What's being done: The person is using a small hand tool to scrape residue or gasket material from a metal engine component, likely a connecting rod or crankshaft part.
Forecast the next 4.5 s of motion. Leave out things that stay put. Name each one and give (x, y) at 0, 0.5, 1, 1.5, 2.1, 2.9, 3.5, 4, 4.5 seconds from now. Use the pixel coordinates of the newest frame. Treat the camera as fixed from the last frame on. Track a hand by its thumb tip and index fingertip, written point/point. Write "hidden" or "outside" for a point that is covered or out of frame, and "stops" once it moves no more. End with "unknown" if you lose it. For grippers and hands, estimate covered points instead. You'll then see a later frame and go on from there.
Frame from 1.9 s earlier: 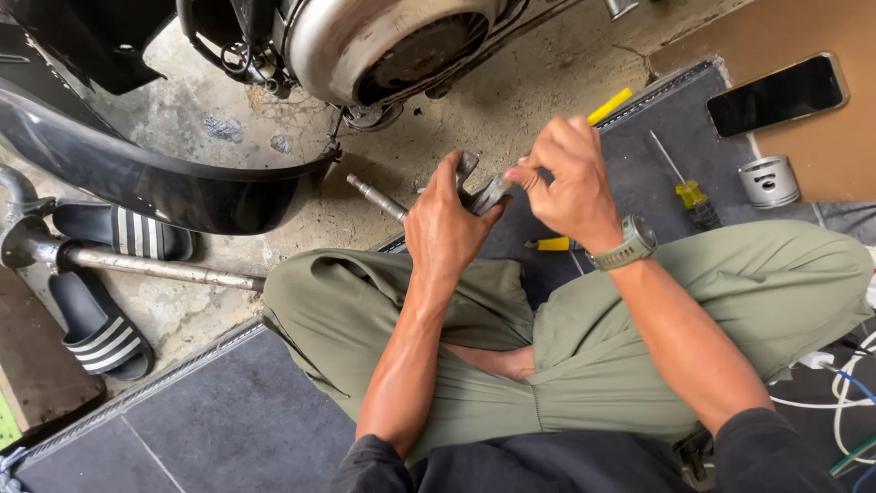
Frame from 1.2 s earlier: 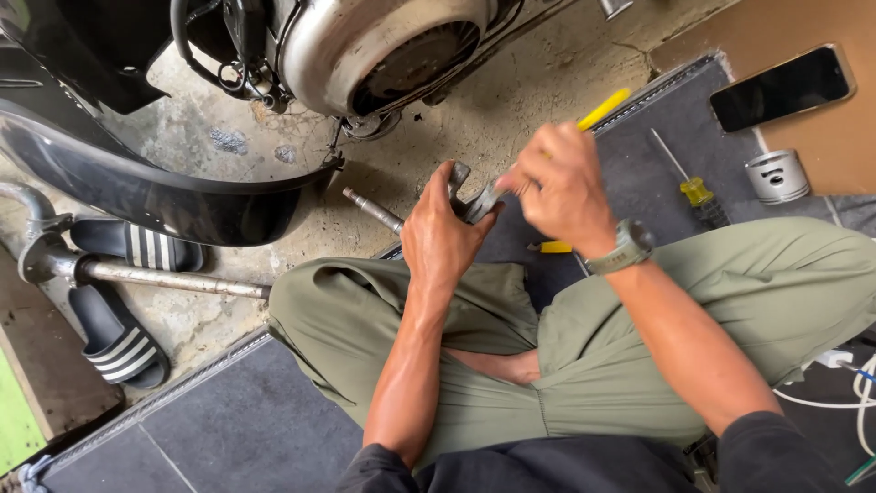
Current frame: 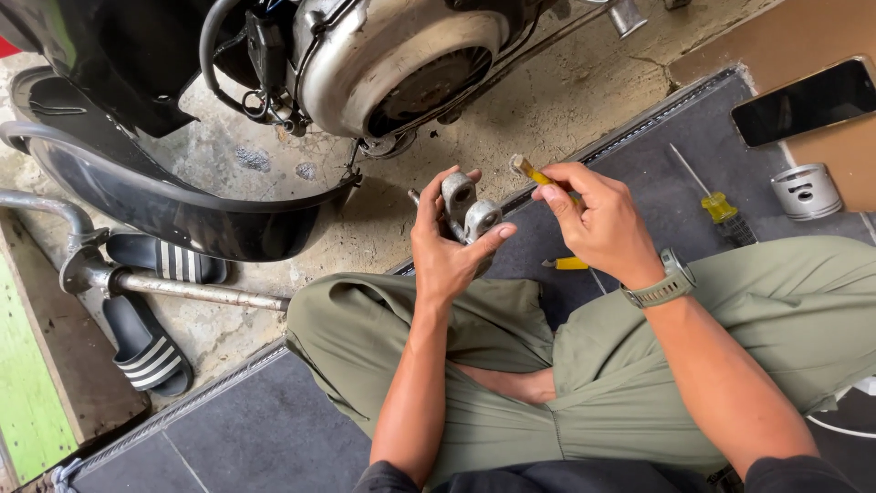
grey forked metal part with shaft: (467, 215) (472, 213) (486, 222) (478, 216) (471, 208) (483, 206) (485, 205) (483, 205) (485, 212)
yellow wire brush: (550, 182) (544, 192) (554, 176) (565, 192) (527, 201) (577, 171) (582, 162) (546, 191) (541, 187)
left hand: (519, 231)/(457, 169) (522, 240)/(467, 170) (528, 261)/(473, 188) (474, 251)/(453, 161) (500, 251)/(458, 174) (513, 245)/(471, 177) (513, 245)/(471, 174) (510, 241)/(467, 171) (507, 230)/(470, 167)
right hand: (548, 188)/(539, 176) (537, 198)/(531, 191) (540, 206)/(532, 171) (565, 199)/(555, 176) (521, 205)/(536, 206) (569, 175)/(583, 177) (578, 163)/(592, 168) (540, 193)/(552, 197) (537, 184)/(550, 196)

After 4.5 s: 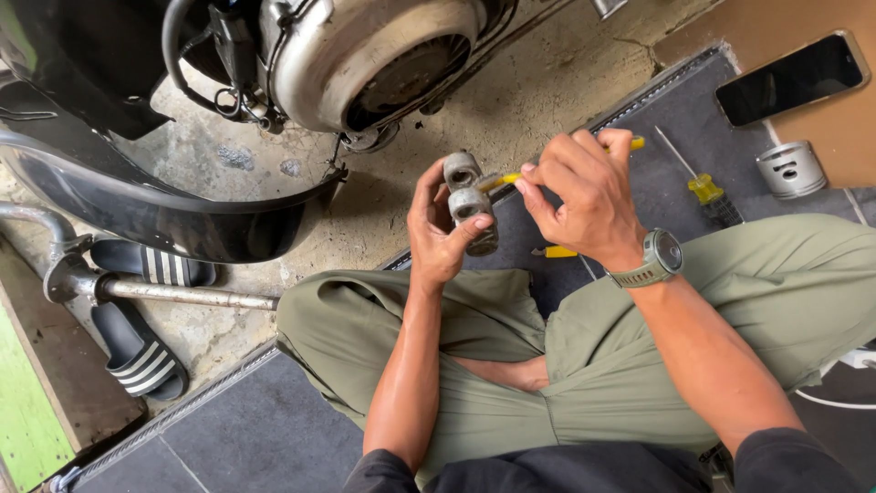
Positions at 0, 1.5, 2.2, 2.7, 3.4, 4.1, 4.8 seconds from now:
yellow wire brush: (523, 175) (522, 180) (520, 175) (528, 149) (506, 187) (500, 182) (501, 180)
left hand: (492, 220)/(453, 157) (496, 219)/(454, 165) (498, 212)/(458, 166) (492, 210)/(461, 164) (470, 192)/(451, 150) (461, 190)/(449, 152) (468, 191)/(455, 154)
right hand: (519, 172)/(533, 184) (522, 176)/(540, 197) (514, 176)/(529, 187) (521, 148)/(533, 167) (514, 195)/(527, 206) (512, 190)/(509, 192) (510, 192)/(504, 183)

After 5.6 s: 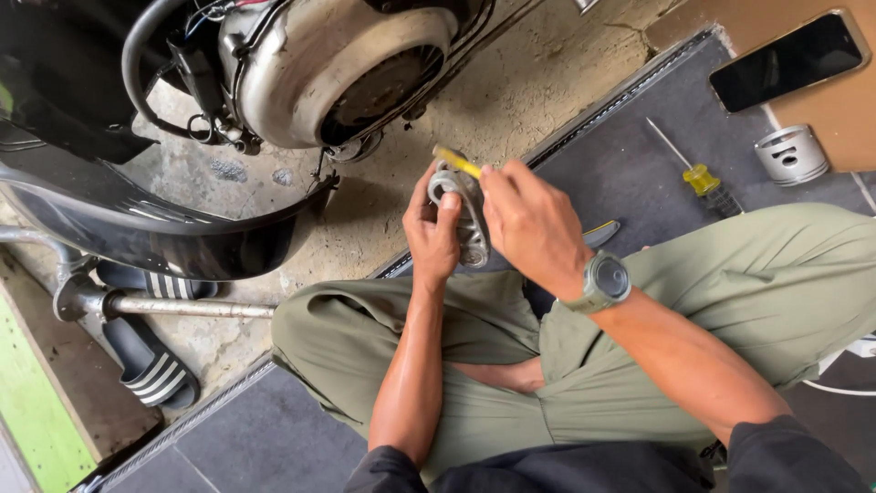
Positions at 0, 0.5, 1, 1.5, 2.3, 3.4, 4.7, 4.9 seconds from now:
grey forked metal part with shaft: (464, 215) (455, 217) (445, 217) (447, 210) (453, 217) (456, 219) (449, 237) (447, 240)
yellow wire brush: (478, 171) (539, 142) (527, 152) (506, 189) (486, 176) (486, 188) (546, 147) (545, 154)
left hand: (453, 196)/(440, 162) (427, 211)/(433, 163) (411, 214)/(431, 165) (409, 207)/(426, 162) (404, 208)/(457, 191) (419, 203)/(471, 195) (389, 218)/(451, 172) (386, 220)/(451, 172)
right hand: (489, 191)/(482, 181) (548, 153)/(548, 152) (534, 163)/(531, 159) (505, 194)/(513, 193) (493, 178)/(505, 200) (496, 190)/(510, 213) (555, 151)/(562, 144) (550, 157)/(556, 149)

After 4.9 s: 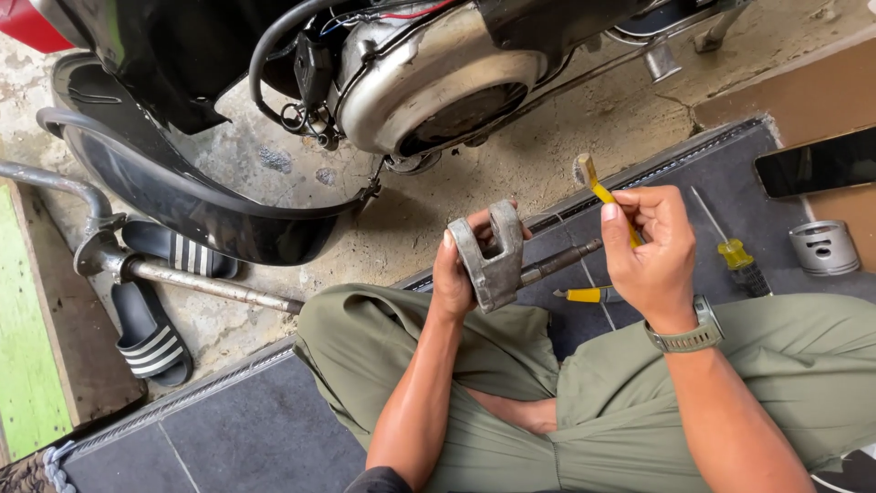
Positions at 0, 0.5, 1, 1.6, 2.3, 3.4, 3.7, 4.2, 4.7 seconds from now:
grey forked metal part with shaft: (495, 263) (497, 252) (497, 248) (504, 248) (506, 247) (509, 244) (507, 242) (508, 241) (500, 237)
yellow wire brush: (609, 200) (574, 219) (568, 228) (544, 242) (552, 233) (543, 238) stops
left hand: (444, 233)/(510, 200) (455, 215)/(513, 197) (456, 205)/(504, 195) (466, 208)/(514, 200) (473, 208)/(511, 198) (489, 202)/(519, 211) (491, 204)/(519, 208) (487, 200)/(517, 206) (472, 194)/(512, 216)
right hand: (614, 203)/(620, 197) (571, 223)/(572, 213) (553, 232)/(556, 225) (530, 244)/(544, 255) (539, 236)/(553, 248) (532, 236)/(549, 254) (537, 228)/(551, 242) (529, 235)/(546, 248) (535, 231)/(528, 222)

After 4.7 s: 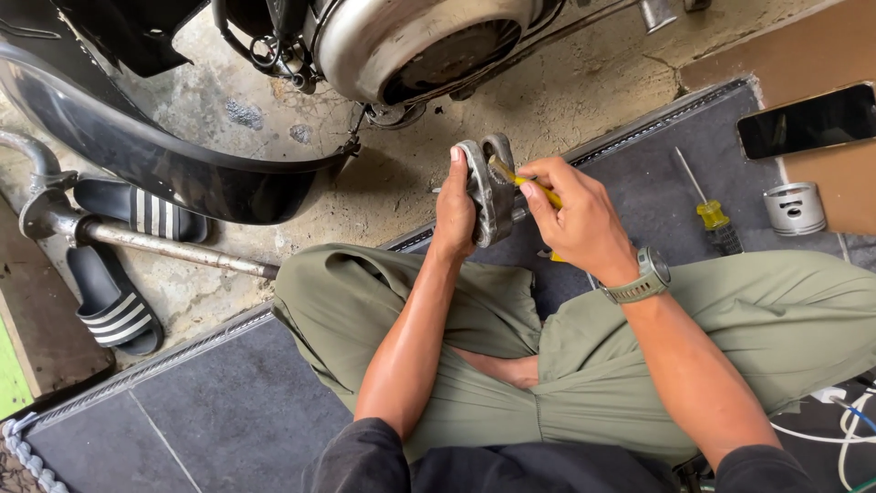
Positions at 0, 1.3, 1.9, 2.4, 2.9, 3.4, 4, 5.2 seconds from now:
grey forked metal part with shaft: (490, 192) (437, 209) (444, 204) (480, 244) (478, 235) (484, 231) stops
yellow wire brush: (537, 189) (622, 196) stops
yellow utility knife: (557, 256) (572, 249) (706, 156) (595, 237) (524, 266) (520, 269) (518, 269) (521, 261)
left hand: (463, 144)/(502, 171) (401, 172)/(434, 170) (397, 172)/(443, 157) (434, 209)/(479, 205) (438, 206)/(479, 199) (444, 202)/(490, 194) (441, 201)/(482, 191) (448, 196)/(490, 193)
right hand: (527, 185)/(521, 175) (581, 272)/(588, 226) (688, 160)/(712, 163) (595, 252)/(594, 212) (516, 273)/(510, 252) (505, 276)/(514, 264) (503, 276)/(513, 265) (502, 268)/(516, 258)

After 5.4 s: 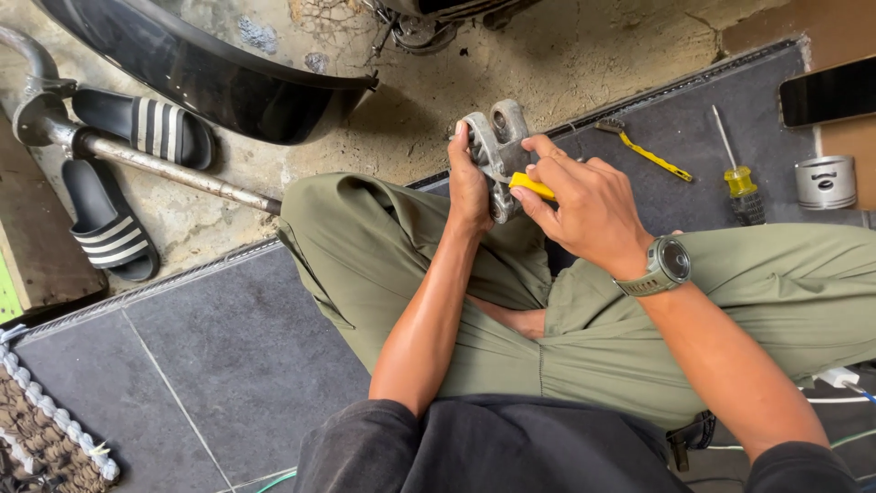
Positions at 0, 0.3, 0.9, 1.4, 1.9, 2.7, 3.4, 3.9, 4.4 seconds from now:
yellow utility knife: (537, 186) (521, 175) (527, 177) (530, 174) stops
left hand: (463, 120)/(507, 124) (447, 116)/(492, 117) (466, 108)/(492, 124) (471, 105)/(491, 123) stops
right hand: (517, 189)/(535, 179) (501, 180)/(516, 171) (504, 180)/(522, 172) (506, 174)/(525, 168) stops

